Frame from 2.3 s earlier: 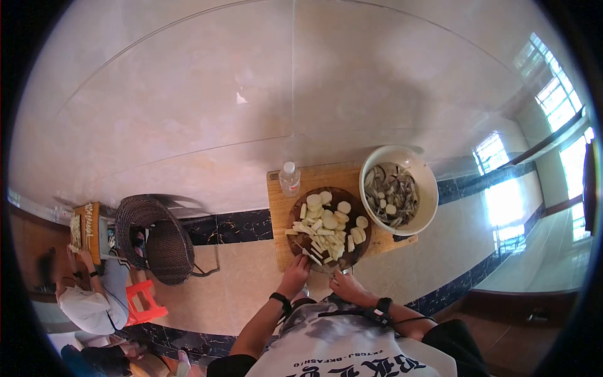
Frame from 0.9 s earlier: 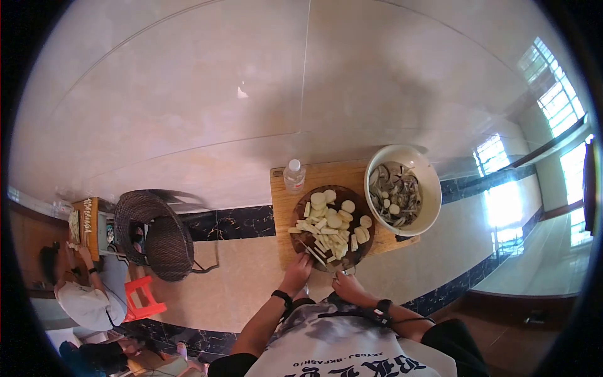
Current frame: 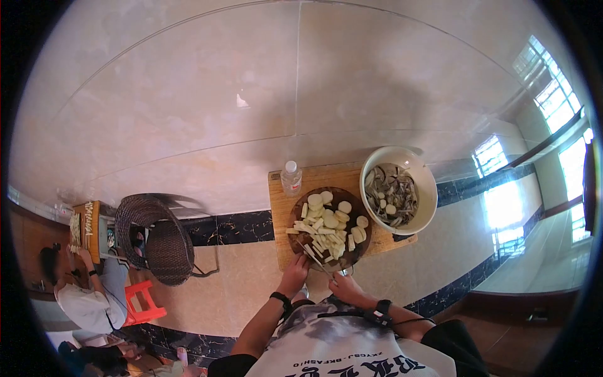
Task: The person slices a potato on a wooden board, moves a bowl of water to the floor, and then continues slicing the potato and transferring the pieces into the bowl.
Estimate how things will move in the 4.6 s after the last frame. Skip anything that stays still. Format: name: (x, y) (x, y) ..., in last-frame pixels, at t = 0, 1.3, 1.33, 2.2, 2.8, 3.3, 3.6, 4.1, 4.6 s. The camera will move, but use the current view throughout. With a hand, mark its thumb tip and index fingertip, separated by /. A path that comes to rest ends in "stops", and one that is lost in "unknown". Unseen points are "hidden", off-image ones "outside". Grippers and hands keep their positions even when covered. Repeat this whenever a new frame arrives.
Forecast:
steel cleaver: (314, 260) (310, 251) (309, 251) (337, 247) (376, 234) (385, 234) (379, 236) (375, 234) (366, 239)
small stack of round potato slices: (358, 235) (358, 235) (358, 235) (358, 235) (358, 235) (358, 235) (357, 232) (356, 228) (347, 228)
left hand: (307, 268)/(308, 260) (309, 264)/(311, 255) (307, 264)/(308, 256) (322, 239)/(321, 232) (356, 245)/(352, 240) (363, 246)/(361, 232) (360, 241)/(358, 226) (357, 234)/(355, 221) (349, 233)/(348, 222)
right hand: (329, 282)/(336, 280) (333, 275)/(339, 270) (333, 275)/(340, 270) (358, 273)/(361, 267) (384, 267)/(389, 267) (392, 263)/(396, 265) (390, 267)/(394, 267) (385, 265)/(388, 267) (376, 270)/(376, 271)

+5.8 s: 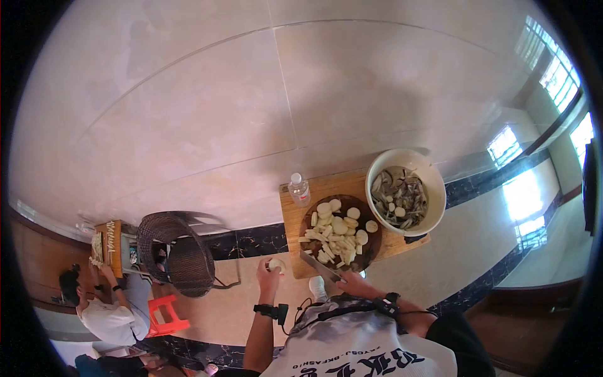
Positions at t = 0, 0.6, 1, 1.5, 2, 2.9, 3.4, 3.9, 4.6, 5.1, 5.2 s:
steel cleaver: (318, 267) (326, 258) (330, 253) (334, 253) (348, 248) (356, 254) (353, 248) (355, 245) (344, 226) (329, 227) (329, 226)
small stack of round potato slices: (276, 266) (285, 258) (291, 262) (316, 258) stops
left hand: (278, 268)/(272, 258) (287, 261)/(282, 251) (293, 264)/(288, 252) (315, 262)/(311, 251) (317, 260)/(317, 248) (323, 250)/(322, 243) (324, 252)/(324, 247) (311, 258)/(309, 252) stops
right hand: (337, 283)/(342, 279) (345, 277)/(350, 276) (347, 274)/(353, 274) (348, 276)/(353, 273) (360, 273)/(367, 273) (367, 272)/(375, 273) (367, 263)/(375, 263) (370, 260)/(378, 259) (362, 251)/(369, 246) (350, 248)/(354, 241) (350, 248)/(354, 240)

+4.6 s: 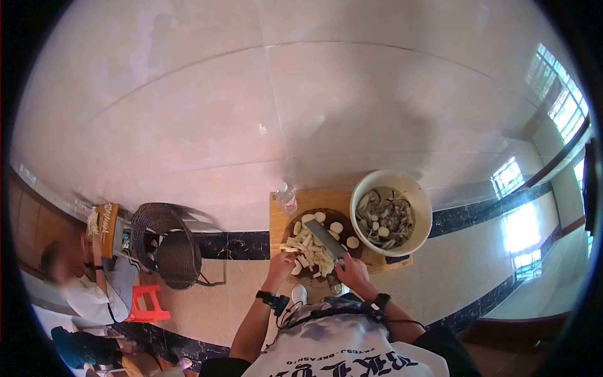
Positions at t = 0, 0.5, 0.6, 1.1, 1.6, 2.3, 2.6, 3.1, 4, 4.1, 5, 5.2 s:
steel cleaver: (325, 238) (312, 238) (311, 237) (311, 238) (312, 231) stops
white bowl of water and peels: (390, 213) (390, 213) (390, 213) (390, 213) (390, 213) (392, 213) (391, 212) (393, 212) (429, 247) (436, 258) (439, 297) (431, 294)
left hand: (294, 263)/(293, 258) (291, 261)/(292, 257) (290, 262)/(292, 258) (301, 257)/(303, 254) (350, 230)/(348, 224) (357, 208)/(350, 206) (359, 202)/(349, 203) (359, 199)/(351, 202) (395, 225)/(389, 223) (407, 235)/(400, 232) (413, 287)/(410, 284) (408, 284)/(405, 281)
right hand: (337, 264)/(345, 260) (327, 260)/(332, 254) (327, 260)/(332, 253) (332, 263)/(336, 253) (424, 236)/(428, 235) (424, 216)/(425, 220) (422, 219)/(421, 220) (422, 219)/(422, 219) (456, 265)/(455, 264) (460, 279)/(459, 277) (448, 313)/(447, 312) (439, 311)/(437, 310)

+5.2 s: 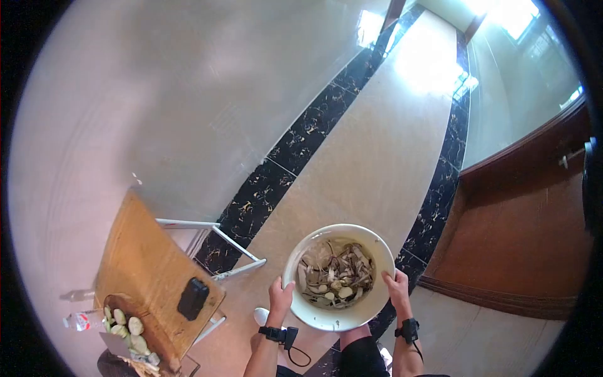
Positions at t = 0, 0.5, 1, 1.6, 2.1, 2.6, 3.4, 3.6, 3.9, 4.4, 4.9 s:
white bowl of water and peels: (338, 277) (322, 254) (311, 245) stops
round dark wooden cutting board: (139, 335) (139, 335) (139, 335) (139, 335) (139, 335) (139, 335) (139, 335) (139, 335) (132, 323) (136, 321) (134, 318)
left hand: (291, 282)/(287, 280) (286, 257)/(285, 255) (280, 247)/(278, 246) (277, 252)/(275, 253) (276, 255)/(268, 249) (243, 318)/(246, 314) (136, 366)/(138, 363) (124, 358)/(128, 356) (124, 352)/(122, 350) (127, 357)/(123, 345) (122, 355)/(119, 343)
right hand: (383, 273)/(381, 272) (358, 248)/(357, 247) (342, 244)/(341, 244) (333, 246)/(332, 246) (341, 249)/(344, 249) (279, 298)/(279, 297) (162, 319)/(167, 313) (130, 307)/(140, 308) (119, 308)/(129, 304) (136, 309)/(142, 296) (144, 314)/(148, 300)

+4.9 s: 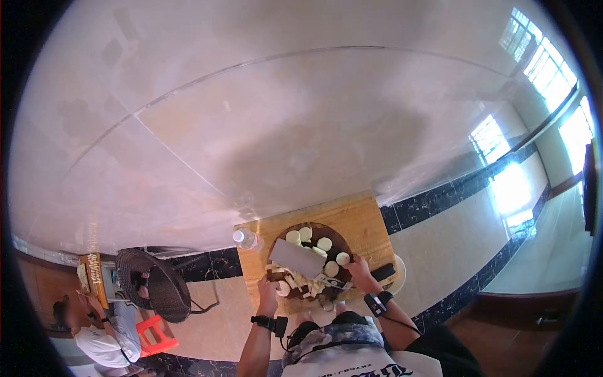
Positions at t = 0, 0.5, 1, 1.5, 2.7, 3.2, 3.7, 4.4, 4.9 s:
steel cleaver: (297, 258) (297, 258) (299, 255) (289, 261) (295, 290) stops
left hand: (279, 287)/(279, 275) (279, 288)/(276, 274) (292, 292)/(280, 280) (292, 299)/(287, 287) (291, 300)/(293, 291) stops
right hand: (344, 267)/(347, 260) (344, 271)/(347, 257) (333, 288)/(335, 275) (316, 286)/(318, 277) (310, 313)/(318, 310) (307, 316)/(318, 316) (316, 323)/(316, 316) (310, 316)/(316, 311) (308, 313)/(314, 311)

